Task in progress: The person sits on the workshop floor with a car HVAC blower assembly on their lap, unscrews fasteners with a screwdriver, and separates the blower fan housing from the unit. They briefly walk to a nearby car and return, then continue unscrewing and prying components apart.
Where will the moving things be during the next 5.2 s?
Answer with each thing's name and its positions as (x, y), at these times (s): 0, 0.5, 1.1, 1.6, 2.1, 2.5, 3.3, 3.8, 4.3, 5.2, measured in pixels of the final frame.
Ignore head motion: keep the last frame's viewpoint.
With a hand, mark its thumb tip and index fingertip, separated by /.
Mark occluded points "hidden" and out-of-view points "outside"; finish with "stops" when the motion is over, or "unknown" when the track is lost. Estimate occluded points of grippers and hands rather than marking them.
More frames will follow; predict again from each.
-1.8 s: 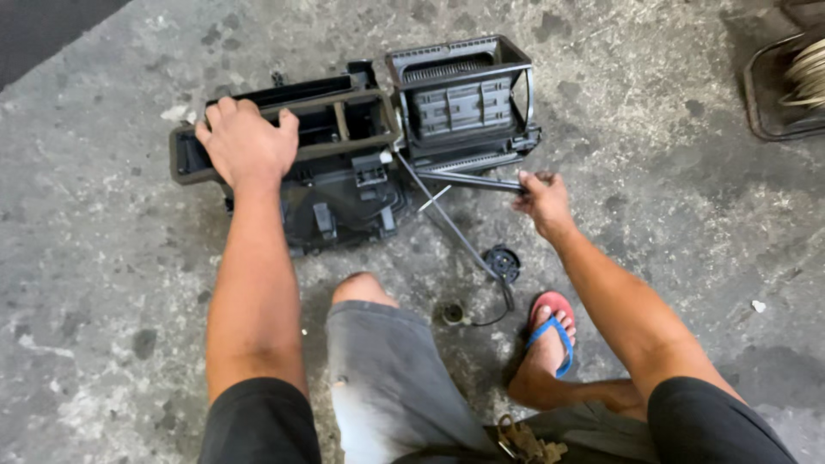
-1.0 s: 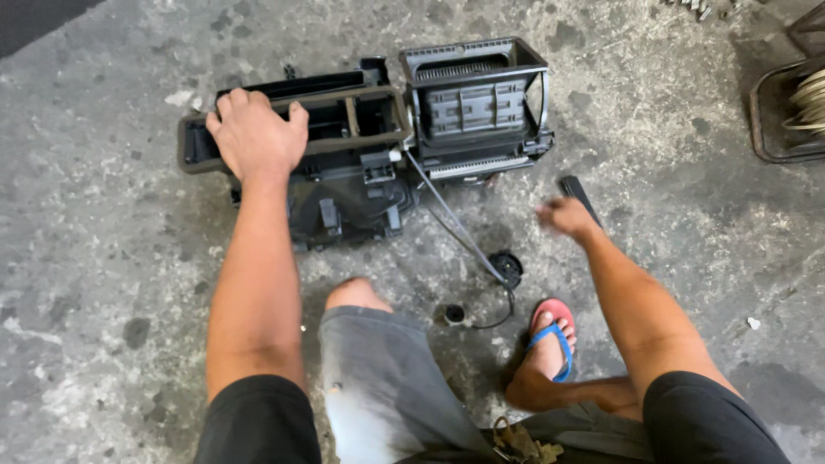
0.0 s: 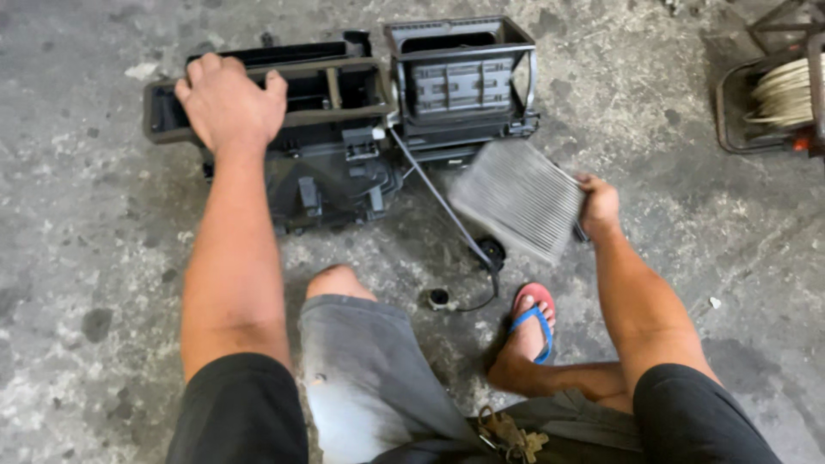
black HVAC blower assembly: (358, 122) (358, 122) (358, 122) (374, 125) (372, 110) (375, 105) (402, 108) (382, 111) (369, 168) (377, 154)
pleated cabin air filter: (518, 200) (656, 203) (611, 227) (590, 209) stops
screwdriver with blue and black handle: hidden hidden hidden hidden hidden hidden hidden hidden (506, 280) (456, 278)
left hand: (276, 72)/(234, 70) (287, 59)/(245, 61) (300, 86)/(257, 85) (299, 76)/(279, 63) (515, 268)/(518, 285) (302, 209)/(302, 213) (298, 180)/(246, 158) (227, 177)/(231, 183) (205, 185)/(206, 203) (220, 174)/(215, 182)
right hand: (581, 170)/(567, 160) (723, 219)/(720, 212) (649, 195)/(655, 190) (527, 147)/(554, 105) (522, 123)/(542, 92) (525, 122)/(540, 96) (526, 152)/(533, 137) (534, 150)/(534, 125) (478, 69)/(504, 61) (444, 249)/(474, 224)

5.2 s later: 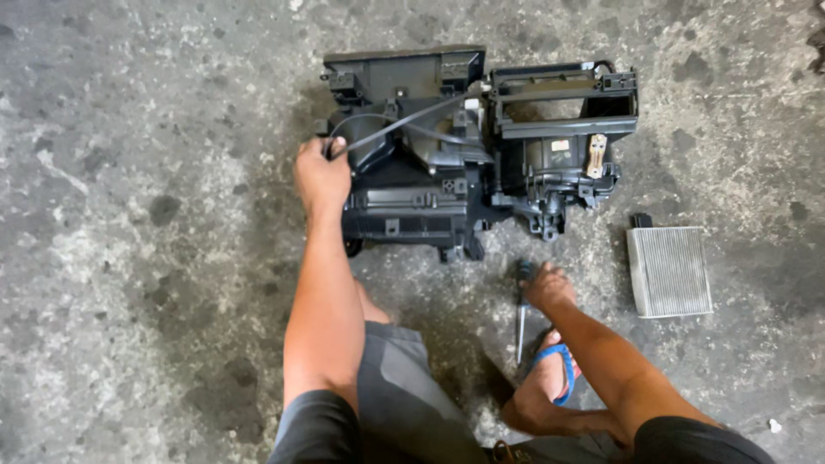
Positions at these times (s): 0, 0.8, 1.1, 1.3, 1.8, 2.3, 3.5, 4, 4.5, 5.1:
black HVAC blower assembly: (467, 155) (466, 157) (470, 158) (474, 158) (525, 203) (538, 169) (521, 183) (521, 182) (515, 191) (518, 196)
screwdriver with blue and black handle: (522, 304) (601, 237) (640, 237) (610, 238) (678, 258) (753, 200) (438, 212) (439, 204) (436, 153) (444, 141)
left hand: (340, 139)/(331, 144) (323, 195)/(327, 208) (320, 192)/(340, 209) (314, 194)/(325, 206) (390, 194)/(376, 217) (403, 97)/(386, 135) (448, 118)/(414, 94) (448, 119)/(409, 93) (451, 117)/(433, 73) (458, 105)/(444, 96)
right hand: (510, 270)/(547, 255) (553, 245)/(553, 212) (629, 178)/(622, 177) (613, 164)/(593, 178) (672, 190)/(651, 207) (694, 166)/(718, 181) (480, 246)/(482, 219) (483, 245)/(479, 222) (467, 152)/(506, 116) (497, 161)/(489, 123)

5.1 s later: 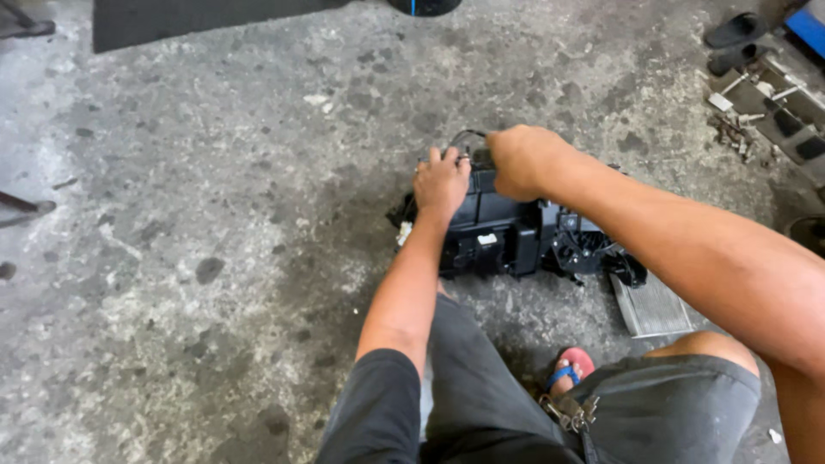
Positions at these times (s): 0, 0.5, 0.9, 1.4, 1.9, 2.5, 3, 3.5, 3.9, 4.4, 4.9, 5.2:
black HVAC blower assembly: (518, 222) (522, 227) (519, 225) (518, 225) (519, 226) (518, 226) (516, 225) (515, 225) (528, 225) (532, 224) stops
right hand: (505, 186)/(496, 163) (487, 180)/(493, 172) (492, 162)/(491, 149) (501, 189)/(508, 178) (500, 167)/(501, 157) (504, 171)/(508, 157) (480, 164)/(484, 129) (478, 176)/(462, 155) (482, 175)/(484, 146) (464, 164)/(464, 143) (487, 164)/(478, 139) (502, 165)/(487, 150)

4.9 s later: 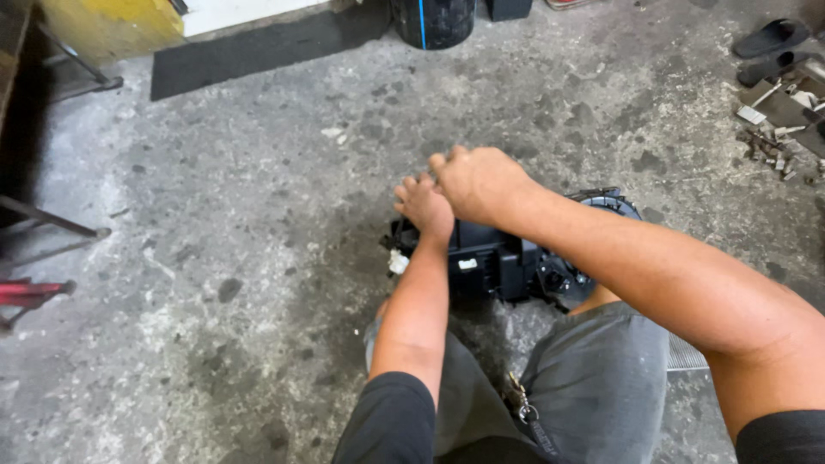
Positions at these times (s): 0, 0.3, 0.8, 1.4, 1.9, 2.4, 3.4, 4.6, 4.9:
screwdriver with blue and black handle: hidden hidden (550, 195) (542, 209) (540, 212) (549, 208) hidden hidden hidden
left hand: (442, 177)/(429, 173) (437, 177)/(426, 177) (429, 181)/(421, 183) (474, 169)/(468, 165) (484, 178)/(485, 172) (485, 179)/(487, 173) (503, 183)/(510, 163) (516, 186)/(500, 182) (513, 185)/(498, 179)
right hand: (442, 196)/(434, 172) (457, 196)/(443, 182) (560, 210)/(568, 188) (556, 235)/(564, 214) (554, 243)/(562, 222) (564, 225)/(578, 206) (537, 196)/(543, 189) (548, 208)/(536, 193) (534, 205)/(534, 193)

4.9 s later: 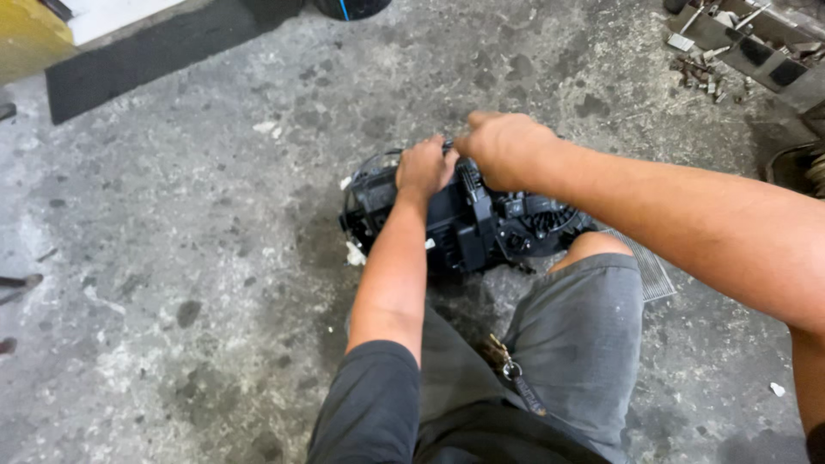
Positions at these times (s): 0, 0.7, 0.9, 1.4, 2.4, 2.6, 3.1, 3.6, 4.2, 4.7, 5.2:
black HVAC blower assembly: (464, 214) (466, 214) (466, 214) (464, 211) (466, 211) (466, 212) (468, 211) (483, 210) stops
screwdriver with blue and black handle: hidden hidden hidden hidden hidden hidden hidden (548, 179) (510, 233) stops
left hand: (457, 149)/(441, 146) (455, 153)/(443, 145) (452, 151)/(442, 144) (453, 149)/(440, 142) (454, 150)/(442, 143) (451, 152)/(441, 144) (463, 145)/(448, 144) (437, 144)/(424, 150) (381, 133)/(388, 147) (498, 176)/(489, 175) (499, 172)/(490, 170)
right hand: (477, 168)/(475, 156) (459, 170)/(447, 123) (469, 167)/(443, 140) (471, 157)/(474, 132) (465, 161)/(450, 123) (469, 164)/(452, 136) (470, 177)/(454, 149) (558, 205)/(569, 192) (511, 252)/(517, 240) stops

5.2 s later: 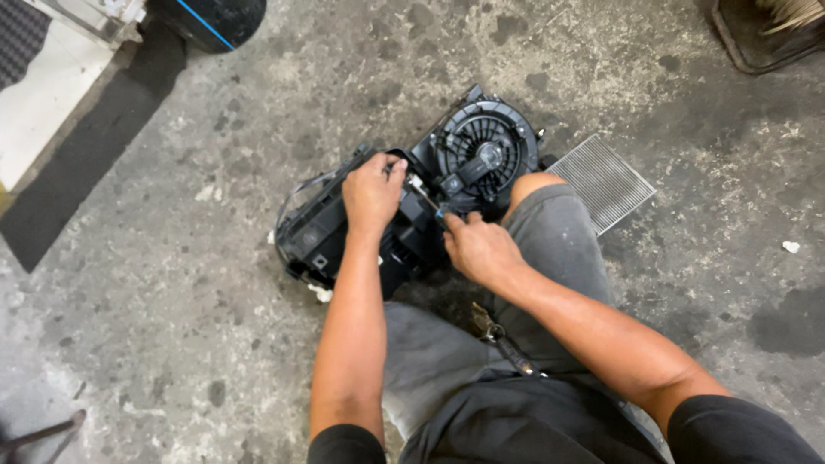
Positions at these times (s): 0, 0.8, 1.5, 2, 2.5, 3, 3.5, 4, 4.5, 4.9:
right hand: (448, 236)/(451, 217) (445, 235)/(449, 219) (453, 238)/(453, 215) (451, 239)/(451, 215) (422, 182)/(429, 182) (440, 206)/(448, 203) (424, 194)/(430, 184) (442, 200)/(454, 197) (430, 181)/(433, 171) (439, 189)/(408, 167)

